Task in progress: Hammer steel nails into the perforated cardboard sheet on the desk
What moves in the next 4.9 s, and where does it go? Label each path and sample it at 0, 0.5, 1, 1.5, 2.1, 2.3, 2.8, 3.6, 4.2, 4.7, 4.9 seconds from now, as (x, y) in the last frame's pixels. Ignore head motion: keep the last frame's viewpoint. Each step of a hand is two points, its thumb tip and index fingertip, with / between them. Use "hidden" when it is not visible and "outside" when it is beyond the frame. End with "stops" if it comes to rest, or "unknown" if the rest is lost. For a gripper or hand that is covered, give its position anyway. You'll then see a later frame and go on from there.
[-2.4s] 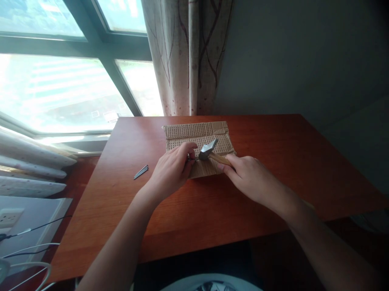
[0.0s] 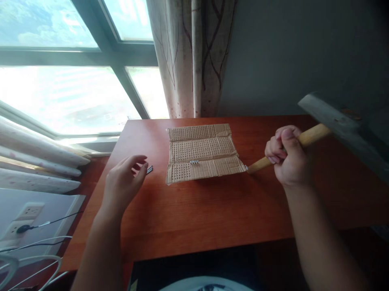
wooden-handled hammer: (322, 131) (317, 132) (311, 132) (313, 132) (313, 131) (313, 131) (314, 132) (313, 132) (314, 132) (313, 132) (311, 133)
steel nail: hidden hidden hidden hidden (147, 171) (150, 168) (197, 157) stops
left hand: (146, 166)/(146, 161) (145, 176)/(146, 174) (148, 174)/(150, 172) (148, 173)/(150, 171) (149, 173)/(149, 171) (152, 170)/(151, 168) (197, 159)/(197, 158) stops
right hand: (285, 131)/(282, 146) (282, 129)/(285, 154) (276, 131)/(280, 155) (277, 130)/(281, 156) (278, 131)/(282, 155) (276, 130)/(281, 155) (277, 131)/(281, 155) (277, 131)/(281, 155) stops

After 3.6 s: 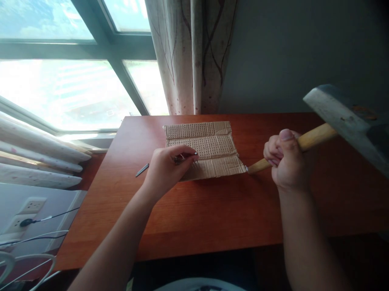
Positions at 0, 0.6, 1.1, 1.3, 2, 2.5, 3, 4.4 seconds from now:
wooden-handled hammer: (324, 132) (325, 131) (324, 132) (322, 133) (321, 133) (320, 134) (258, 140) (220, 143)
right hand: (282, 131)/(285, 156) (281, 131)/(285, 157) (280, 131)/(284, 158) (279, 132)/(284, 157) (279, 132)/(283, 157) (278, 133)/(281, 158) (244, 149)/(251, 158) (219, 154)/(241, 168)

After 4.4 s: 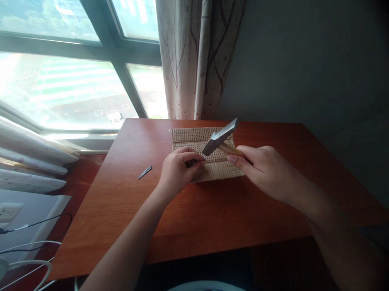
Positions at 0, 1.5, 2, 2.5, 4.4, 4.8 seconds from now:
wooden-handled hammer: (227, 147) (221, 156) (222, 160) (237, 149) (296, 134) (323, 142)
left hand: (203, 162)/(204, 162) (200, 165)/(202, 165) (200, 165)/(202, 165) (190, 155)/(190, 150) (162, 148)/(159, 144) (149, 168)/(145, 168)
right hand: (227, 158)/(246, 170) (225, 164)/(240, 174) (225, 165)/(238, 176) (235, 157)/(249, 170) (282, 135)/(290, 151) (298, 137)/(296, 162)

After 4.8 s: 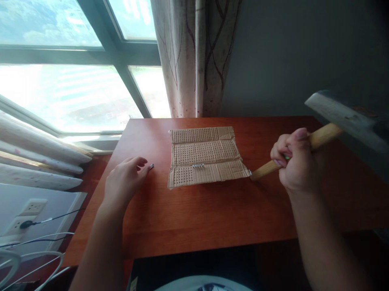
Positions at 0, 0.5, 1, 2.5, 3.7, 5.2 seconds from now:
wooden-handled hammer: (327, 133) (322, 136) (321, 134) (317, 136) (314, 136) (314, 136)
steel nail: hidden hidden hidden hidden (154, 160) (204, 155)
left hand: (150, 166)/(146, 166) (177, 171)/(170, 163) (178, 167)/(176, 163) (149, 171)/(148, 171) (157, 164)/(155, 161) (203, 157)/(203, 158)
right hand: (298, 129)/(297, 156) (292, 133)/(292, 158) (288, 133)/(289, 157) (284, 136)/(286, 159) (281, 136)/(284, 159) (279, 137)/(284, 160)

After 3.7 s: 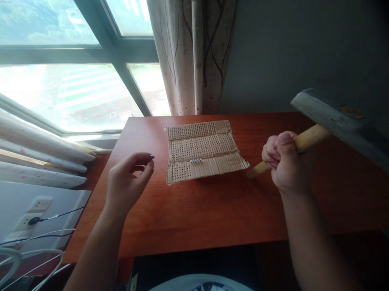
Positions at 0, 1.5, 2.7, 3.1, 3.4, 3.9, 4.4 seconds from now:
wooden-handled hammer: (316, 133) (315, 133) (313, 134) (311, 134) (306, 135) (242, 151) (222, 143)
steel nail: (152, 159) (202, 154) (202, 154) (202, 154) (203, 155) stops
left hand: (154, 163)/(153, 160) (201, 156)/(201, 156) (200, 156)/(201, 156) (201, 156)/(201, 156) (201, 157)/(201, 157) stops
right hand: (280, 134)/(284, 158) (279, 135)/(284, 158) (276, 136)/(282, 160) (275, 137)/(280, 160) (270, 138)/(276, 160) (230, 160)/(247, 168) (223, 153)/(242, 164)

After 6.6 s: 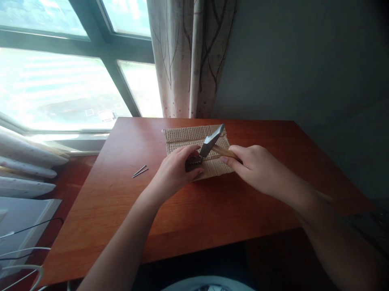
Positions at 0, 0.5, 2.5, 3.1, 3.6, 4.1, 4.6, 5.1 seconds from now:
wooden-handled hammer: (220, 150) (219, 156) hidden (313, 143) (299, 139) (296, 139) (300, 139) (301, 139)
steel nail: (140, 170) (140, 170) (140, 170) (140, 170) (145, 168) (152, 160) (205, 155) (204, 156)
left hand: (199, 170)/(201, 152) (199, 170)/(202, 153) (197, 167)/(199, 155) (141, 162)/(140, 159) (144, 172)/(143, 175) (155, 165)/(152, 162) (205, 156)/(205, 157) (203, 157)/(203, 158)

